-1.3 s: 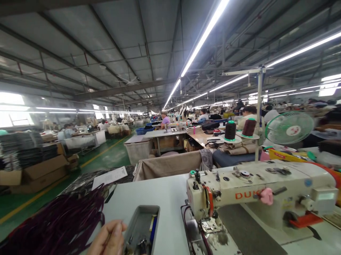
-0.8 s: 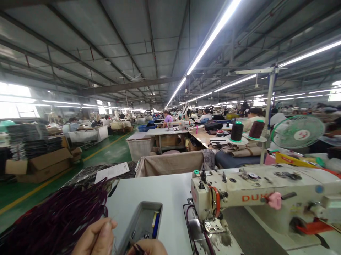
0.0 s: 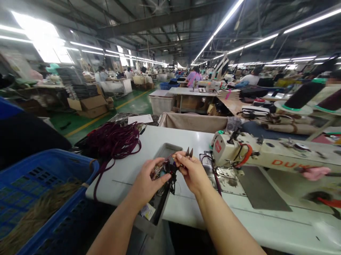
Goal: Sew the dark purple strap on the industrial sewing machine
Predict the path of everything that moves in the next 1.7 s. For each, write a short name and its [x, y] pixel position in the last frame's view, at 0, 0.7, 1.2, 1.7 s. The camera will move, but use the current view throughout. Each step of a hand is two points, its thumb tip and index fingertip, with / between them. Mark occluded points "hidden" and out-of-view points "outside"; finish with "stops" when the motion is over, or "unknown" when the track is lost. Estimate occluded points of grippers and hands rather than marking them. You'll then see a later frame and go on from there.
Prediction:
thread snips: [189, 155] [185, 155] [187, 161] [172, 170]
tangle of loose threads: [169, 170] [165, 168] [165, 166] [160, 170]
left hand: [167, 173]/[164, 161] [168, 172]/[164, 162] [161, 164]/[162, 171] [160, 158]/[160, 164]
right hand: [177, 155]/[175, 155] [170, 156]/[169, 155] [174, 161]/[172, 158] [160, 174]/[159, 169]

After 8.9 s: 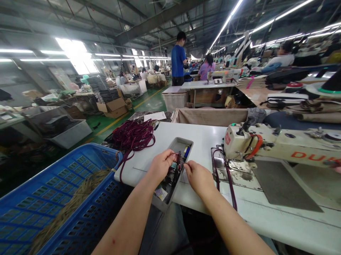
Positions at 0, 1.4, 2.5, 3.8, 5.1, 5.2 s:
thread snips: [185, 164] [208, 168] [177, 173] [172, 163] [176, 167] [177, 166]
tangle of loose threads: [176, 159] [162, 149] [164, 146] [171, 153] [162, 147] [162, 148]
left hand: [176, 154]/[175, 160] [164, 143]/[163, 149] [166, 137]/[165, 143] [175, 143]/[172, 150] [167, 139]/[163, 143] [167, 138]/[162, 143]
right hand: [185, 164]/[186, 169] [199, 164]/[202, 169] [174, 173]/[178, 178] [172, 166]/[175, 169] [172, 168]/[177, 172] [174, 165]/[178, 170]

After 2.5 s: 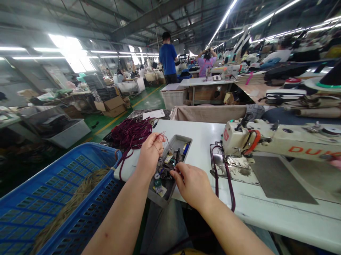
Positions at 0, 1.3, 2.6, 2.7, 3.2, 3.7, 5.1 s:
thread snips: [176, 170] [171, 161] [175, 164] [176, 163] [181, 164] [174, 163] [174, 164]
tangle of loose threads: [162, 143] [169, 151] [161, 145] [160, 145] [157, 145] [160, 146] [163, 147]
left hand: [165, 134]/[163, 140] [174, 140]/[171, 147] [166, 136]/[161, 141] [165, 135]/[160, 140] [160, 131]/[156, 136] [163, 130]/[158, 135] [168, 133]/[163, 139]
right hand: [173, 170]/[177, 174] [171, 163]/[174, 166] [171, 165]/[176, 169] [173, 162]/[177, 167] [176, 162]/[180, 167] [168, 163]/[172, 168] [170, 163]/[173, 168]

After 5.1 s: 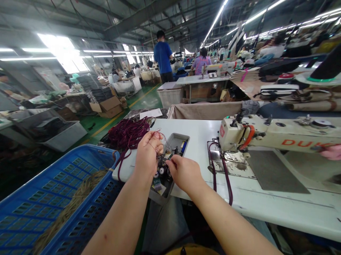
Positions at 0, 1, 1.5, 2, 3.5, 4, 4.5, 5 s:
thread snips: [172, 162] [179, 169] [167, 158] [152, 193] [170, 170] [156, 177] [147, 184] [151, 186]
tangle of loose threads: [160, 146] [131, 139] [104, 143] [102, 170] [90, 237] [105, 229] [120, 221] [136, 213]
left hand: [165, 132]/[160, 137] [127, 109]/[125, 120] [91, 103]/[91, 114] [95, 153]/[99, 155] [95, 230]/[89, 242] [118, 231]/[116, 243] [136, 210]/[141, 197] [138, 196]/[140, 209]
right hand: [168, 161]/[172, 166] [174, 169]/[180, 174] [147, 173]/[153, 144] [134, 201]/[140, 209] [165, 170]/[165, 169] [157, 179]/[158, 180] [150, 184]/[150, 185] [154, 186]/[152, 187]

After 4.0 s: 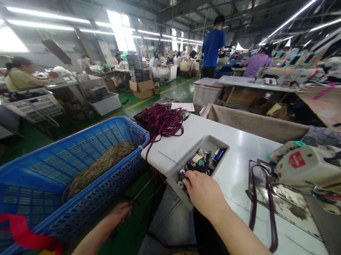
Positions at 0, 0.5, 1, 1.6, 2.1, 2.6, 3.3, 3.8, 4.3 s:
thread snips: [186, 176] [177, 179] [180, 183] [174, 180] [182, 178] [175, 179] [182, 174] [201, 187] [221, 198]
tangle of loose threads: [127, 199] [142, 200] [159, 202] [149, 195] [149, 196] [150, 197] [145, 192] hidden hidden
left hand: [135, 204]/[130, 212] [158, 198]/[161, 186] [165, 186]/[162, 198] [152, 178]/[150, 192] [186, 201]/[185, 193] [154, 181]/[152, 192] [148, 182]/[145, 190] unknown
right hand: [187, 178]/[187, 180] [180, 181]/[179, 181] [183, 185]/[180, 184] [180, 181]/[180, 184] [183, 180]/[184, 182] [178, 182]/[179, 184] [182, 173]/[183, 176] [196, 183]/[197, 183] [211, 195]/[222, 208]

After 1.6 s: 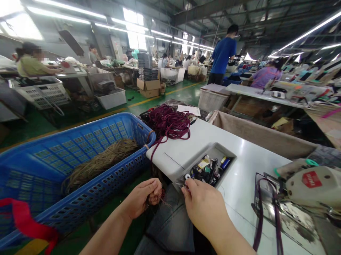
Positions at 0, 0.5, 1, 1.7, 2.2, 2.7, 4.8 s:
gray plastic tool tray: [205, 171] [205, 171] [205, 171] [205, 171] [205, 171] [205, 171] [145, 215]
thread snips: [181, 185] [189, 184] [182, 184] [189, 180] [208, 196] [229, 210] [261, 212]
tangle of loose threads: [156, 198] [155, 198] [155, 199] [150, 193] hidden hidden hidden
left hand: [159, 180]/[156, 194] [192, 207]/[190, 199] [161, 183]/[157, 194] [153, 183]/[149, 191] unknown
right hand: [187, 187]/[187, 190] [190, 186]/[191, 188] [185, 187]/[185, 189] [189, 179]/[190, 181] [204, 191]/[204, 190] [219, 205]/[229, 219] [250, 208]/[247, 218]

